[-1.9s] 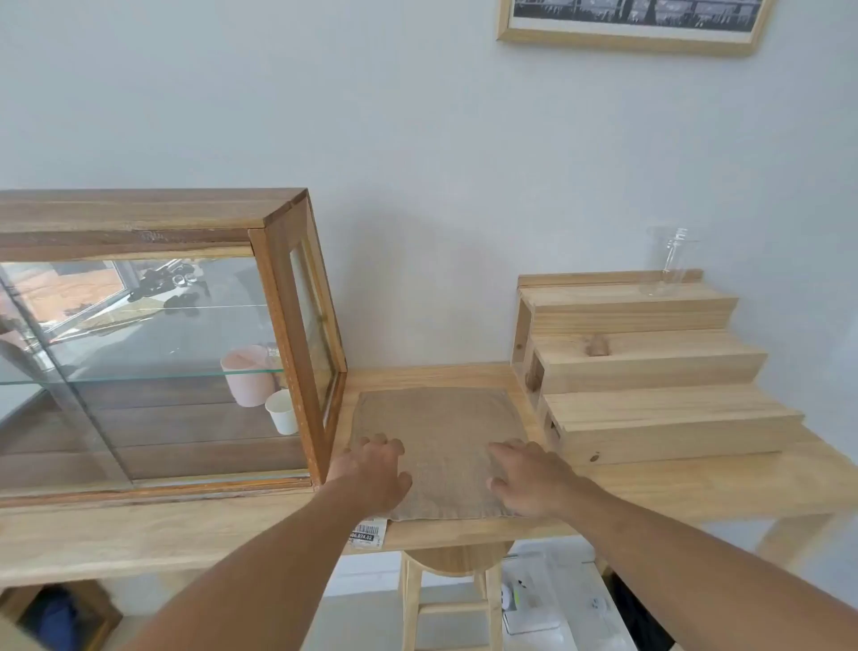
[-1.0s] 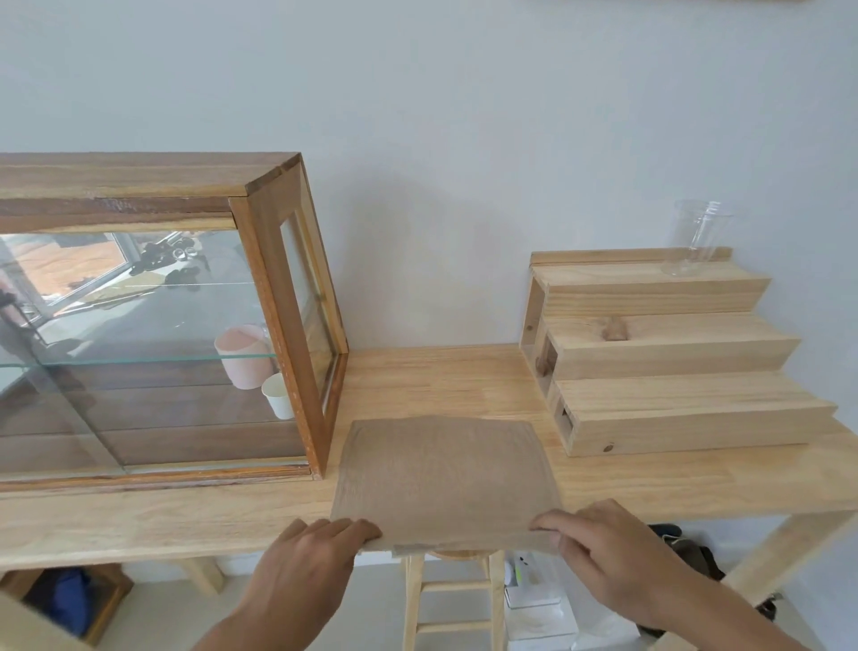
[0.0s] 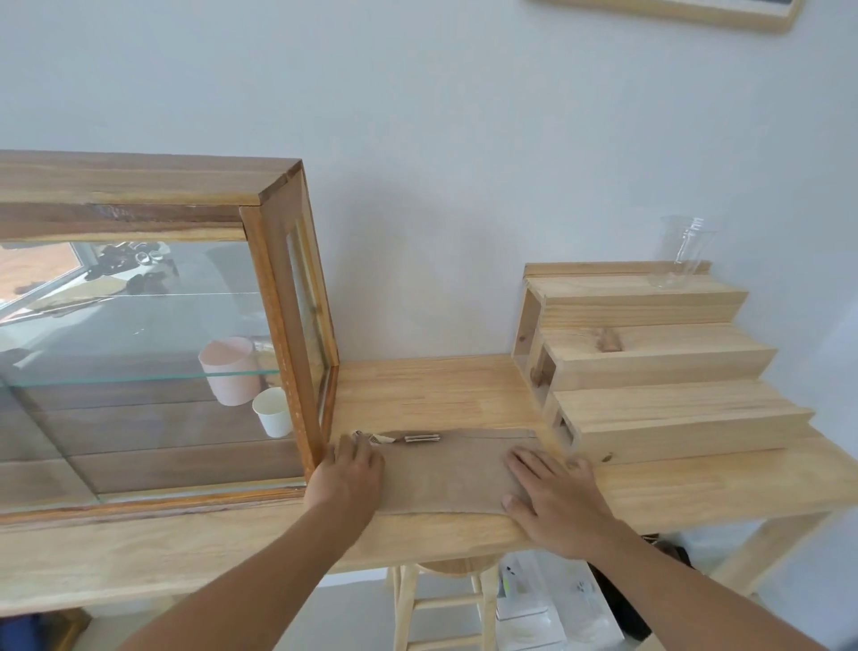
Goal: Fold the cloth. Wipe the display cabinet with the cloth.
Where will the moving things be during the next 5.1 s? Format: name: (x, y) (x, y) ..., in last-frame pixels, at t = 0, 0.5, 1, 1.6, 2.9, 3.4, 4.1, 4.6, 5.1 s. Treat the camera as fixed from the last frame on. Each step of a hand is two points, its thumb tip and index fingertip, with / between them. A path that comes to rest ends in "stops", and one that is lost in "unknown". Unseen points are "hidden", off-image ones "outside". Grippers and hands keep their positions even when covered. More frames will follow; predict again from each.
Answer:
beige cloth: (449, 472) (453, 472) (428, 527) (375, 496) (245, 395) (215, 315) (277, 500) (188, 372) (204, 449)
left hand: (357, 484)/(372, 440) (407, 522)/(399, 469) (369, 621)/(373, 641) (201, 461)/(207, 421) (138, 164)/(159, 175) (142, 168)/(163, 178) (148, 168)/(159, 181) (122, 163)/(150, 182) (139, 165)/(150, 181)
right hand: (508, 491)/(506, 452) (461, 531)/(465, 549) (433, 536)/(428, 554) (378, 524)/(369, 469) (242, 387)/(249, 385) (173, 302)/(192, 310) (242, 510)/(284, 491) (161, 373)/(197, 347) (186, 445)/(234, 428)

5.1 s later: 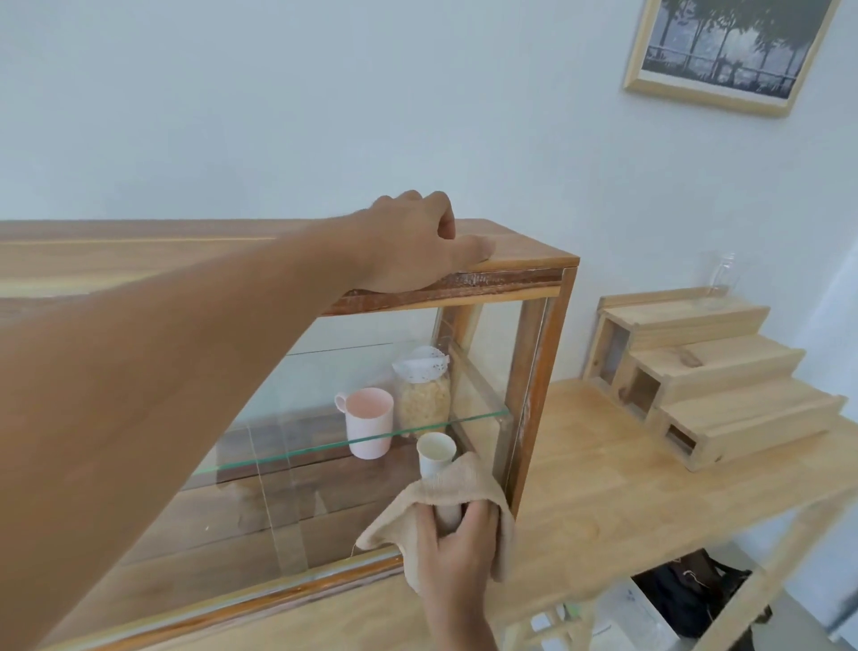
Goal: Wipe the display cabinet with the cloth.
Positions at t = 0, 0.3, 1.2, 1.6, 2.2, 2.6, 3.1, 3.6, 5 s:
beige cloth: (440, 499) (434, 487) (386, 515) (318, 381) (392, 378) (332, 533) (413, 580) (374, 596) (214, 555)
left hand: (489, 238)/(447, 248) (489, 239)/(448, 246) (296, 223)/(277, 246) (290, 222)/(273, 248) (291, 223)/(275, 246) (289, 224)/(272, 247) (289, 221)/(273, 246) (288, 222)/(272, 247) (25, 220)/(41, 253)
right hand: (421, 498)/(460, 474) (404, 487)/(418, 478) (363, 526)/(355, 526) (298, 384)/(312, 382) (352, 382)/(384, 364) (302, 550)/(307, 541) (404, 554)/(402, 544) (354, 634)/(346, 613) (196, 544)/(205, 538)

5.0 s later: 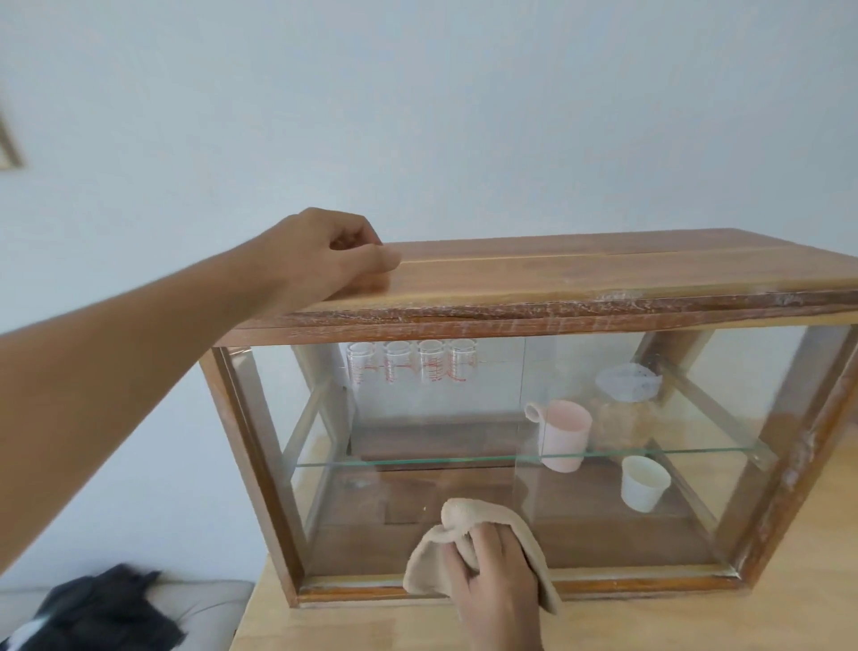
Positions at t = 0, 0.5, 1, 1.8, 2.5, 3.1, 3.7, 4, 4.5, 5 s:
beige cloth: (472, 537) (423, 405) (390, 517) (273, 417) (360, 611) (346, 602) (723, 634) (753, 641) (314, 622) (554, 618)
left hand: (401, 250)/(383, 273) (396, 244)/(382, 272) (392, 242)/(376, 270) (393, 264)/(375, 289) (388, 237)/(372, 261) (391, 238)/(370, 265) (398, 240)/(390, 256) (400, 245)/(380, 267) (386, 236)/(369, 255) (258, 588)/(259, 567)
right hand: (458, 524)/(462, 520) (405, 388)/(421, 378) (377, 507)/(380, 502) (256, 404)/(257, 402) (357, 588)/(361, 613) (304, 612)/(311, 602) (724, 599)/(714, 578) outside/(688, 650) outside (508, 650)/(513, 645)

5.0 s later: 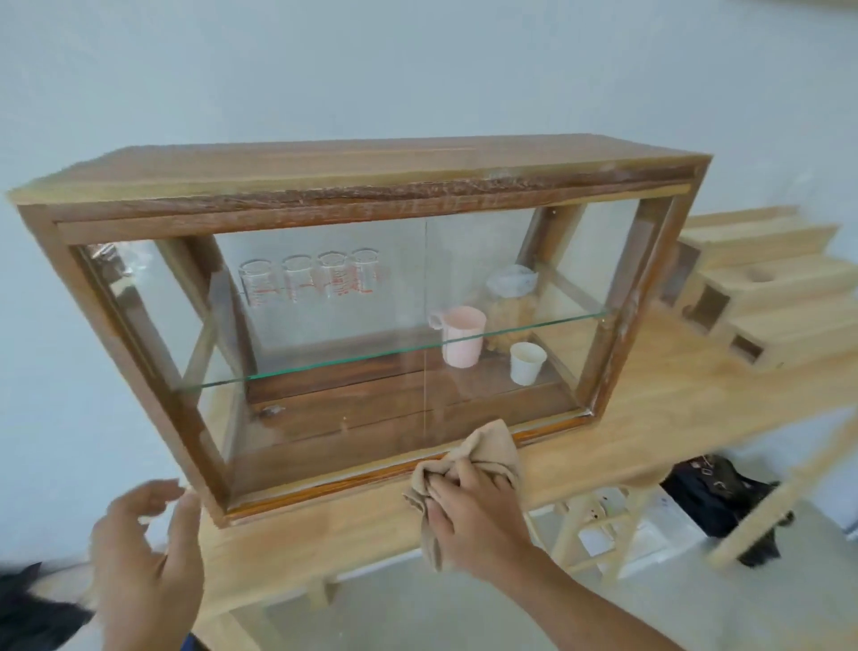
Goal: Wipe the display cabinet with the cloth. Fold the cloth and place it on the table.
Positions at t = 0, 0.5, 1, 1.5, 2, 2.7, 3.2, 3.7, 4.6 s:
beige cloth: (466, 470) (611, 444) (457, 480) (425, 517) (573, 567) outside outside (807, 367) (653, 357)
left hand: (185, 502)/(182, 483) (235, 547)/(215, 525) (232, 542)/(218, 517) (254, 559)/(230, 541) (541, 549)/(491, 522) (838, 514)/(816, 462) outside/(838, 414) (800, 346)/(749, 352) (662, 375)/(635, 373)
right hand: (432, 501)/(436, 499) (563, 473)/(565, 474) (402, 519)/(408, 517) (433, 524)/(415, 503) (598, 508)/(576, 511) outside outside (856, 346)/(823, 341) (671, 360)/(657, 340)

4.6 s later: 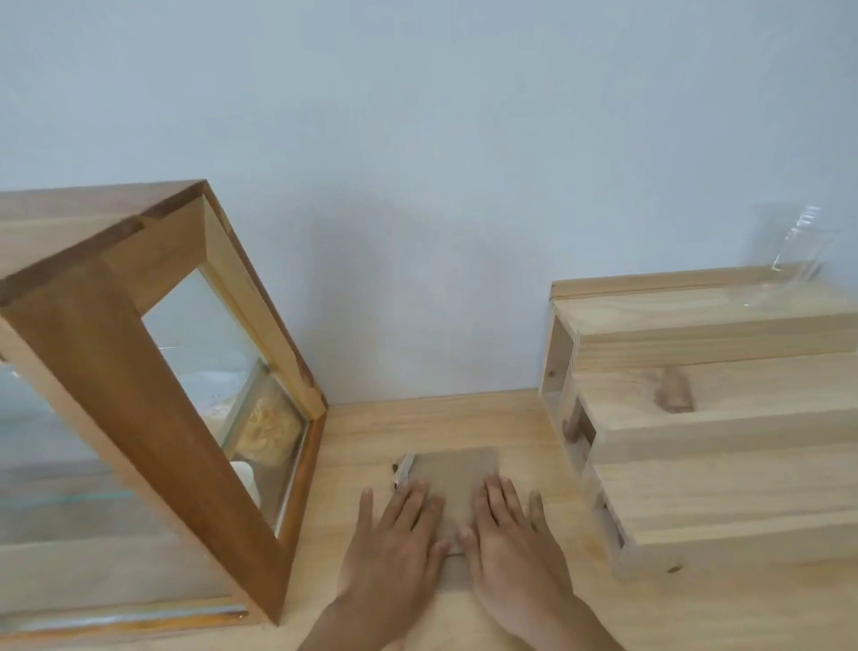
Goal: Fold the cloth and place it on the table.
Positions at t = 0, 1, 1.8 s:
left hand: (437, 548)/(429, 523) (407, 593)/(408, 599) (437, 540)/(431, 520)
right hand: (466, 522)/(480, 475) (489, 613)/(486, 581) (469, 560)/(463, 506)

